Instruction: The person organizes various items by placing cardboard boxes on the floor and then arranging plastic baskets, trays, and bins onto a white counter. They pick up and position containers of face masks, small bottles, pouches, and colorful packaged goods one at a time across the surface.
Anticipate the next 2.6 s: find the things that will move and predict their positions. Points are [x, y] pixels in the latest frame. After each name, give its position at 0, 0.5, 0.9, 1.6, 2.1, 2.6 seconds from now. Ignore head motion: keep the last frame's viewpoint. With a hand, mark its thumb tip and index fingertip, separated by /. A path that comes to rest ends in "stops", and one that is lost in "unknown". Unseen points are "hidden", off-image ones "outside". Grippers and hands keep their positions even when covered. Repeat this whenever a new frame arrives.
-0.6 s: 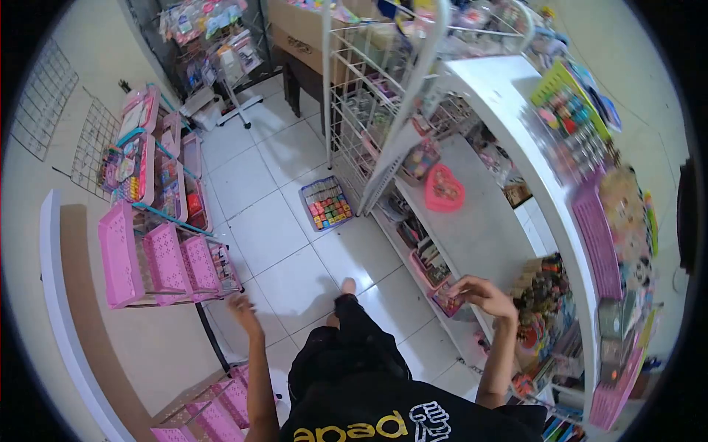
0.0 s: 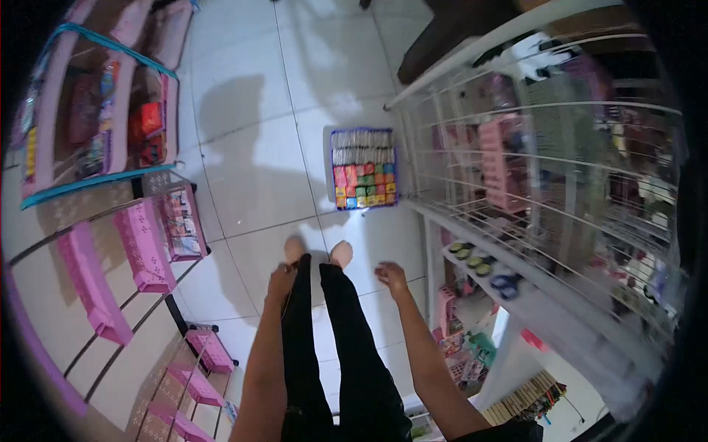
purple basket of small bottles and colorful boxes: [364, 169] [361, 169] [357, 175] [322, 245] [312, 402] [279, 379]
left hand: [292, 270]/[287, 264] [361, 127]/[359, 113] [351, 137]/[347, 129] [274, 230]/[264, 238] [168, 342]/[175, 339] [174, 232]/[172, 238]
right hand: [384, 266]/[380, 263] [369, 209]/[371, 208] [372, 209]/[369, 210] [376, 247]/[376, 258] [424, 418]/[405, 413] outside/[365, 434]

